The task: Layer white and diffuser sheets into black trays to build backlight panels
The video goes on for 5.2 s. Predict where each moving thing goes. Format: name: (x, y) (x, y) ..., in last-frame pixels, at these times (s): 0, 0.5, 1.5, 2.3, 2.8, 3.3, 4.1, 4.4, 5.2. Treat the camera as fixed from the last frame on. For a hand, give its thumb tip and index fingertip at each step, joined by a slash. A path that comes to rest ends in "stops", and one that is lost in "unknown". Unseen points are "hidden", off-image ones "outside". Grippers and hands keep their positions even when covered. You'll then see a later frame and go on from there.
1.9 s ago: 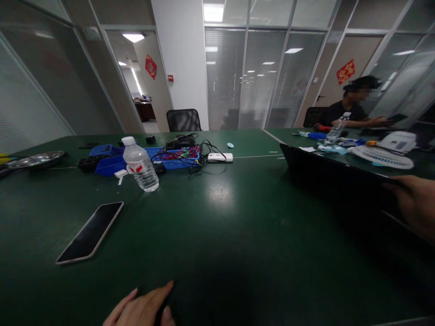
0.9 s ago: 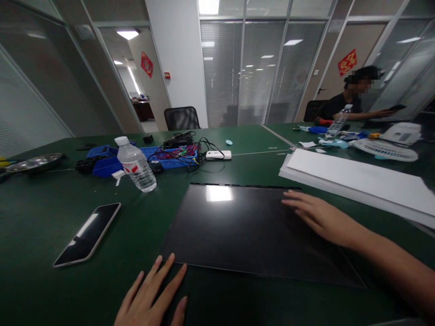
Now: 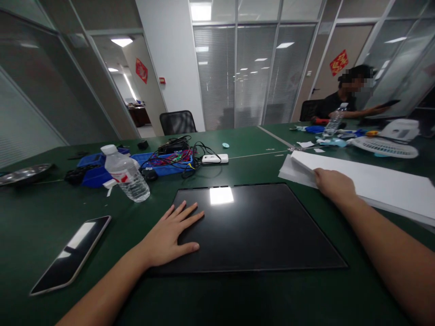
black backlight tray: (241, 226) (220, 219) (221, 181) (221, 181) hidden hidden hidden hidden hidden
opaque white sheet: (364, 183) (352, 181) (233, 219) (226, 221) stops
translucent diffuser sheet: hidden hidden (345, 181) (345, 181) (348, 182) (287, 190) (249, 211) (242, 211) (228, 216)
left hand: (198, 248)/(204, 214) (177, 216)/(180, 209) (183, 220)/(182, 202) (176, 222)/(175, 207) (171, 217)/(172, 206) (178, 222)/(177, 205) (179, 223)/(174, 206) (180, 222)/(175, 207) (177, 224)/(181, 205)
right hand: (315, 175)/(315, 177) (301, 173)/(305, 175) (285, 190)/(283, 192) (295, 185)/(292, 176) (310, 180)/(312, 182) (282, 200)/(277, 199) (283, 193)/(280, 191) (280, 194)/(275, 193) (275, 208)/(265, 206)

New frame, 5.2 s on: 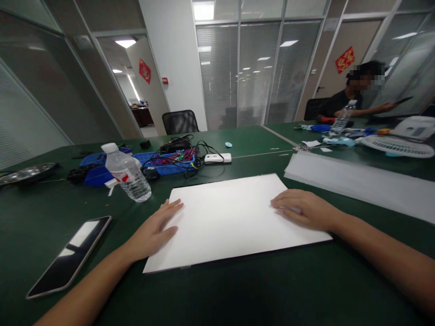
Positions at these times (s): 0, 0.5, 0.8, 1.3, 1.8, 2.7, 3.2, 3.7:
translucent diffuser sheet: (360, 181) (360, 181) (370, 187) (348, 198) (291, 201) (271, 212) (269, 211) (255, 215)
right hand: (282, 210)/(271, 207) (309, 185)/(313, 174) (308, 184)/(309, 181) (300, 189)/(296, 192) (295, 192)/(286, 190) (289, 194)/(285, 196) (285, 199)/(276, 194) (283, 204)/(273, 196)

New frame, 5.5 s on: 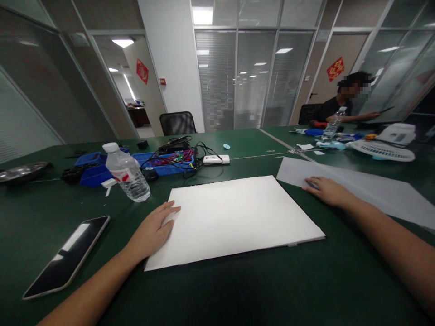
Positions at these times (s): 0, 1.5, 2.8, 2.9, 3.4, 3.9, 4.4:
translucent diffuser sheet: (350, 187) (284, 207) (244, 220) (240, 220) (231, 218) stops
left hand: (172, 221)/(179, 209) (178, 219)/(175, 205) (183, 222)/(177, 205) (180, 220)/(177, 205) (169, 220)/(177, 206) stops
right hand: (304, 187)/(305, 181) (285, 191)/(282, 186) (283, 191)/(278, 188) (284, 191)/(282, 185) (282, 192)/(281, 188) stops

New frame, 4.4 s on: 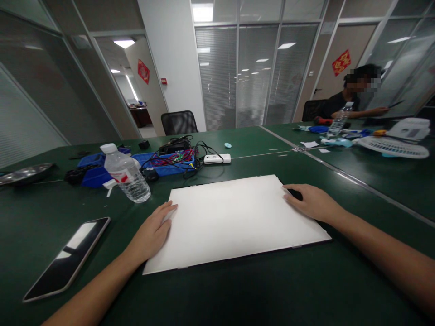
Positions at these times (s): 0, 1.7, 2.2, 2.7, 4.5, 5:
black backlight tray: hidden (263, 244) (287, 231) (264, 211) hidden hidden
opaque white sheet: (230, 220) (243, 210) (264, 207) (253, 196) hidden hidden
translucent diffuser sheet: (230, 220) (243, 210) (263, 207) (253, 196) hidden hidden
left hand: (170, 219)/(176, 207) (166, 219)/(176, 203) (185, 228)/(190, 214) (175, 223)/(181, 208) (176, 213)/(181, 206) (175, 212)/(179, 203)
right hand: (285, 195)/(283, 188) (303, 185)/(305, 180) unknown

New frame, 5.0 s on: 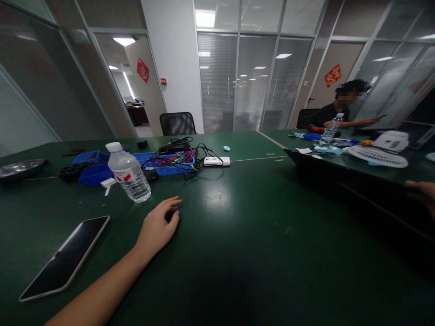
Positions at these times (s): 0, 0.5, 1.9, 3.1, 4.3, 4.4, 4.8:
translucent diffuser sheet: hidden hidden (301, 172) (251, 206) (234, 215) stops

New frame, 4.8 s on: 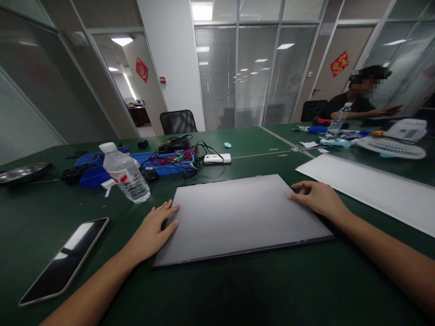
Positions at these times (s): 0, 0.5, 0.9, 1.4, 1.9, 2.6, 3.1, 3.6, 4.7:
translucent diffuser sheet: hidden hidden (305, 172) (303, 171) (303, 171) (329, 187) (303, 198) (292, 204) (249, 214)
right hand: (288, 193)/(293, 189) (319, 182)/(327, 174) (318, 184)/(318, 184) (311, 183)/(318, 180) (308, 183)/(317, 182) (309, 183)/(308, 182) (291, 198)/(286, 199) (294, 193)/(291, 194) (286, 200)/(280, 197)

